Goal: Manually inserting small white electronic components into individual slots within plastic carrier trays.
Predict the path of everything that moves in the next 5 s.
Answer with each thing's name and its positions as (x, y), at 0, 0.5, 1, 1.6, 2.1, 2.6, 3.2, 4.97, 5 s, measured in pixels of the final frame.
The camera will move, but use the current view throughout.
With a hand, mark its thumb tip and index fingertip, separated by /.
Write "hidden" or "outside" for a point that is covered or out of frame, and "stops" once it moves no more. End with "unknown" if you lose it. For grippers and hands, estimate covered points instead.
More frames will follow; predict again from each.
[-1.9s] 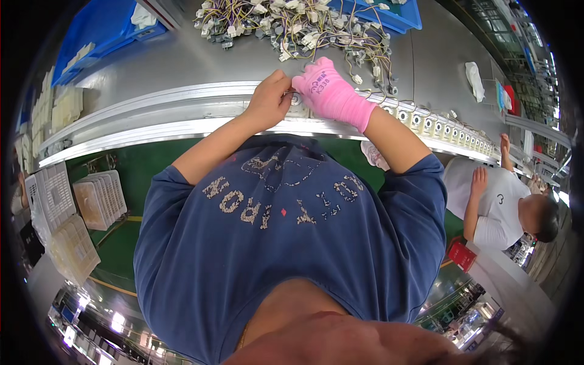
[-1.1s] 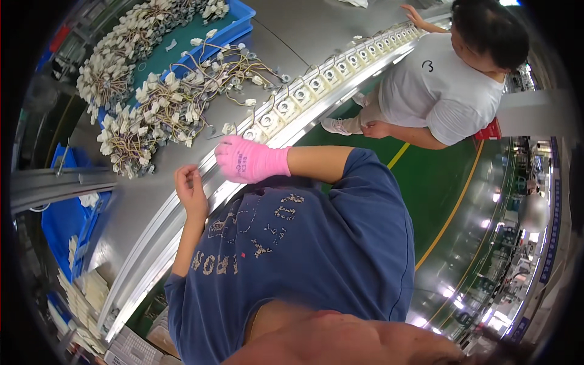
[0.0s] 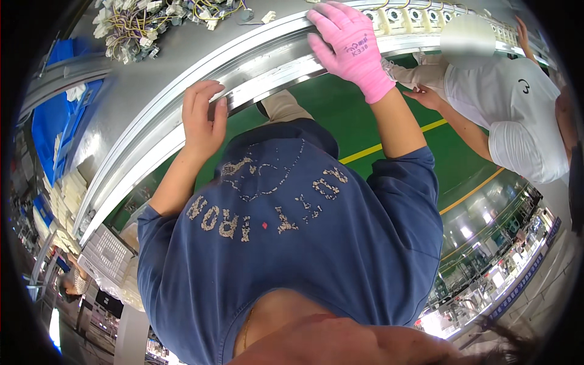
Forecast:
left hand: (222, 98)/(221, 86) (220, 97)/(219, 86) (272, 111)/(272, 107) (250, 126)/(250, 129) (223, 149)/(224, 150) (213, 203)/(214, 203) (215, 208)/(214, 207) (86, 222)/(86, 220) (83, 221)/(83, 220)
right hand: (316, 31)/(317, 6) (311, 32)/(311, 13) (300, 67)/(296, 41) (296, 75)/(294, 47) (206, 95)/(200, 67) (196, 68)/(198, 62) (198, 61)/(198, 50) (88, 182)/(94, 172) (89, 184)/(95, 174)

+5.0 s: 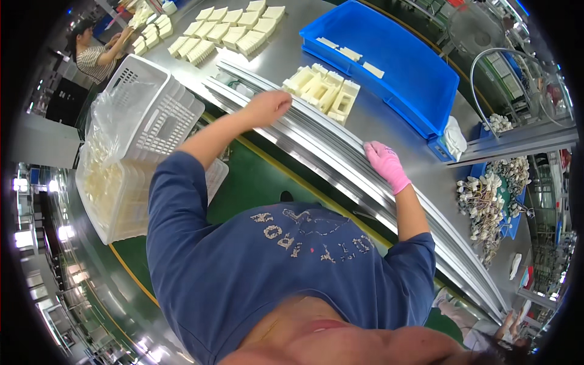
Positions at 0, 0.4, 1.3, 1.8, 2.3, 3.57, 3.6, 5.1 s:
stack of cream plastic inserts: (251, 42) (251, 42) (257, 45) (261, 53) (368, 100) (398, 158) (399, 158) (412, 137)
cream plastic housing frame: hidden hidden hidden hidden hidden (370, 78) (371, 80) (375, 131)
left hand: (286, 106)/(284, 105) (234, 55)/(241, 41) (248, 57)/(266, 35) (254, 66)/(261, 39) (367, 116)/(368, 91) (369, 76)/(370, 75) (371, 77)/(372, 78) (372, 135)/(374, 147)
right hand: (367, 146)/(370, 152) (363, 145)/(369, 153) (375, 150)/(376, 159) (375, 147)/(377, 154) (380, 109)/(393, 101) (402, 160)/(412, 154) (403, 160)/(412, 154) (384, 135)/(396, 112)

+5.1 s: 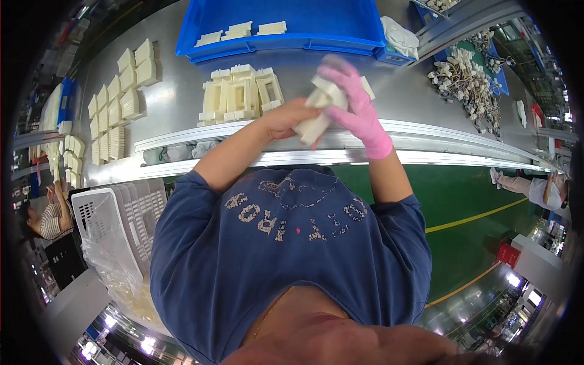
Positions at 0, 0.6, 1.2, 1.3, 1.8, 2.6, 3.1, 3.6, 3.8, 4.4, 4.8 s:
cream plastic housing frame: (319, 111) (439, 139) stops
cream plastic housing frame: hidden (283, 95) (305, 80) (304, 77) (305, 77) (327, 132) (409, 137) stops
cream plastic housing frame: (269, 90) (269, 90) (269, 90) (269, 90) (269, 90) (269, 90) (275, 80) (287, 80) (297, 81) (302, 87) (316, 125)
cream plastic insert: hidden hidden hidden hidden hidden hidden hidden (324, 93) (307, 90) (300, 91) hidden
left hand: (319, 108)/(329, 114) (282, 87)/(289, 87) (297, 75)/(302, 75) (296, 76)/(301, 75) (294, 75)/(301, 66) (325, 119)/(330, 114) (274, 68)/(283, 62) (285, 68)/(286, 69) (295, 75)/(300, 75) (298, 81)/(304, 76) (313, 117)/(321, 119)
right hand: (330, 106)/(326, 73) (369, 87)/(373, 75) (315, 95)/(320, 102) (310, 92)/(316, 86) (309, 93)/(319, 70) (343, 130)/(340, 124) (362, 98)/(366, 90) (328, 90)/(333, 87) (307, 89)/(310, 84) (304, 102)/(305, 77) (329, 123)/(317, 90)

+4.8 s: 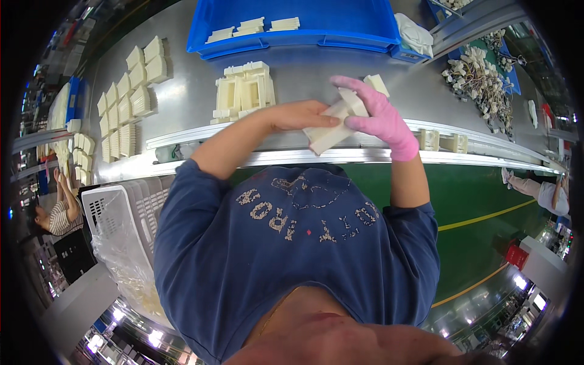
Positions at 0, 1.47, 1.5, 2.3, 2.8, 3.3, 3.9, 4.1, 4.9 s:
cream plastic housing frame: (335, 123) (455, 143) stops
cream plastic housing frame: hidden (309, 74) (309, 74) (394, 110) (442, 141) stops
cream plastic housing frame: hidden hidden hidden (257, 86) (291, 57) (316, 77) (319, 84) (330, 104) (429, 140)
cream plastic insert: hidden hidden hidden (351, 96) (350, 95) (317, 85) (316, 87) hidden hidden
left hand: (333, 115)/(339, 117) (300, 74)/(309, 66) (300, 74)/(308, 66) (263, 70)/(266, 54) (286, 46)/(293, 37) (302, 71)/(313, 68) (314, 77)/(320, 74) (328, 97)/(336, 99) (298, 77)/(304, 70)
right hand: (350, 121)/(337, 88) (315, 89)/(324, 69) (314, 89)/(323, 69) (382, 127)/(390, 115) (342, 94)/(351, 85) (315, 86)/(319, 75) (320, 102)/(316, 75) (339, 91)/(347, 54) (346, 96)/(351, 86)

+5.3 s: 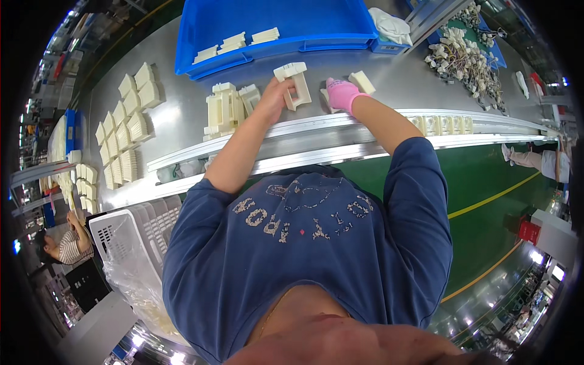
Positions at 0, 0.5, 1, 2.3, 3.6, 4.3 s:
cream plastic housing frame: (293, 86) (297, 79) (298, 85) (458, 123) stops
cream plastic housing frame: (251, 99) (251, 99) (251, 99) (277, 82) (331, 123) (442, 121)
cream plastic insert: (329, 99) (299, 85) (297, 88) hidden hidden hidden
cream plastic insert: hidden hidden (341, 94) (323, 89) hidden hidden
left hand: (292, 80)/(295, 76) (291, 74)/(296, 70) (295, 79)/(301, 75) (274, 71)/(273, 72) (296, 118)/(305, 108) (215, 122)/(220, 121)
right hand: (331, 101)/(333, 88) (300, 85)/(306, 73) (299, 100)/(297, 79) (327, 87)/(328, 84) (336, 120)/(330, 102) (362, 89)/(363, 75)

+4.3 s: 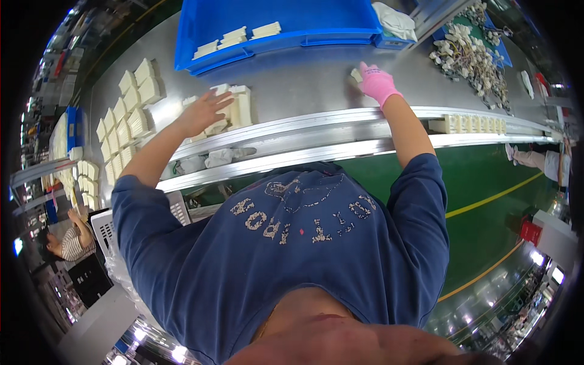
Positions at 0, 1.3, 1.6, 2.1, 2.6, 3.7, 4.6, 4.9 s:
cream plastic housing frame: hidden (298, 71) (294, 72) (302, 79) hidden (438, 121) stops
cream plastic housing frame: (241, 106) (241, 106) (241, 106) (241, 106) (241, 106) (296, 76) (319, 116) (362, 117)
cream plastic insert: (357, 77) (306, 80) (300, 78) (302, 83) hidden hidden hidden hidden
left hand: (215, 119)/(220, 117) (293, 70)/(301, 69) (285, 70)/(294, 62) (299, 76)/(306, 71) (255, 81)/(248, 65) (288, 72)/(295, 69) (308, 99)/(314, 97) (217, 77)/(223, 67)
right hand: (364, 84)/(365, 70) (305, 81)/(306, 70) (301, 86)/(309, 61) (307, 101)/(299, 72) (378, 115)/(386, 104) (304, 84)/(306, 75) (330, 105)/(321, 73) (386, 116)/(394, 105)

